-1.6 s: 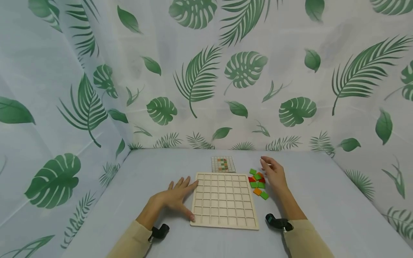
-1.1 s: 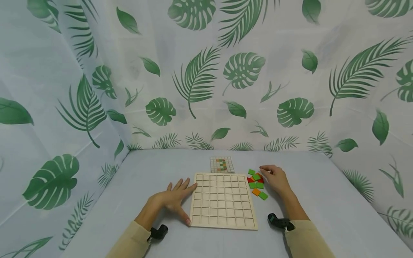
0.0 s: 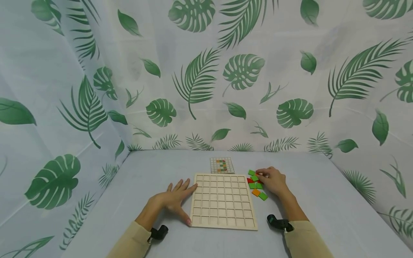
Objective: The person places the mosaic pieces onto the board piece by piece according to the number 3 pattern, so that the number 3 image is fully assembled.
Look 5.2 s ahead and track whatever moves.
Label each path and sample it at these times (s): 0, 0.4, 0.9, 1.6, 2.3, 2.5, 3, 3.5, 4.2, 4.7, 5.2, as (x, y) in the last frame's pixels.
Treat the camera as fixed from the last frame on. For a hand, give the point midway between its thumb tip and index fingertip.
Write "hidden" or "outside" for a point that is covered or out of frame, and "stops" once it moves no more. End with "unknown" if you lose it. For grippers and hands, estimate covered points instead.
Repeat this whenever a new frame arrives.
orange square tile: (259, 176) (260, 175) (261, 174) (263, 174) (235, 154) (227, 159) (217, 177) (213, 183) stops
right hand: (263, 173) (264, 174) (267, 173) (268, 173) (239, 154) (232, 158) (222, 174) (218, 181) (218, 183) (234, 166) (259, 159)

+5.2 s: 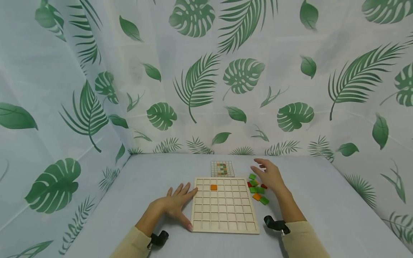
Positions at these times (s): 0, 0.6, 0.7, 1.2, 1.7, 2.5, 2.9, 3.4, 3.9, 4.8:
green square tile: (254, 183) (254, 183) (252, 181) (252, 182) (253, 183) (242, 174) (233, 175) (225, 178) (221, 183) (220, 187)
right hand: (260, 163) (257, 178) (257, 179) (257, 182) (257, 184) (249, 172) (240, 172) (232, 176) (228, 181) (226, 184)

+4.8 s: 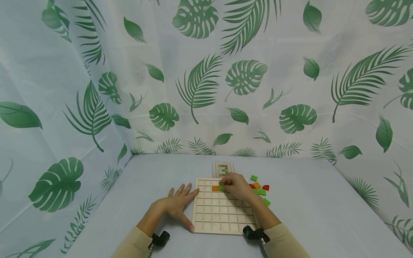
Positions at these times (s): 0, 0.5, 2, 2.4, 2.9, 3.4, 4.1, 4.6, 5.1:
right hand: (227, 185) (227, 187) (251, 176) (261, 175) (258, 180) (256, 184) stops

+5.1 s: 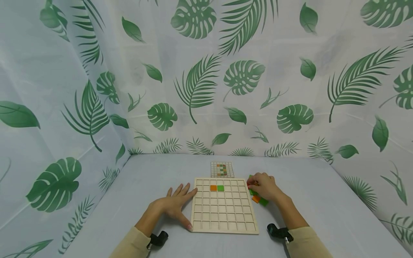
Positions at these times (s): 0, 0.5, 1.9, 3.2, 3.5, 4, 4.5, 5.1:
red quarter-circle tile: (249, 187) (250, 188) (250, 186) (251, 184) (250, 184) (248, 177) (237, 172) (228, 178)
right hand: (254, 185) (255, 186) (256, 186) (256, 184) (256, 185) (254, 178) (242, 170) (234, 176)

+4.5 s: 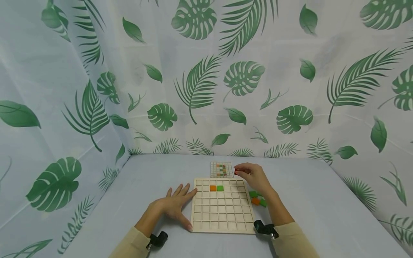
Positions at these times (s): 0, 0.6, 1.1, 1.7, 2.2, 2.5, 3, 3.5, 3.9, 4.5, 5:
red quarter-circle tile: (236, 172) (228, 178) (228, 183) (226, 187) stops
right hand: (242, 170) (233, 176) (233, 181) (232, 185) (232, 185) (232, 186) (232, 187) (232, 188) (232, 188) (240, 176) (250, 169)

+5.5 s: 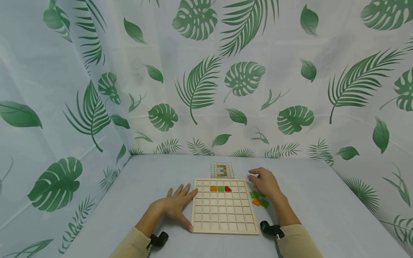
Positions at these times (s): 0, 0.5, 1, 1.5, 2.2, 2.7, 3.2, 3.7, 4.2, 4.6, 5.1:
green square tile: hidden (252, 177) (253, 179) (252, 178) (252, 179) (253, 176) (246, 176) (243, 176) (240, 181) (235, 184) (233, 188)
right hand: (255, 174) (255, 177) (256, 179) (256, 180) (256, 180) (257, 175) (252, 174) (249, 174) (244, 178) (241, 182) (239, 184)

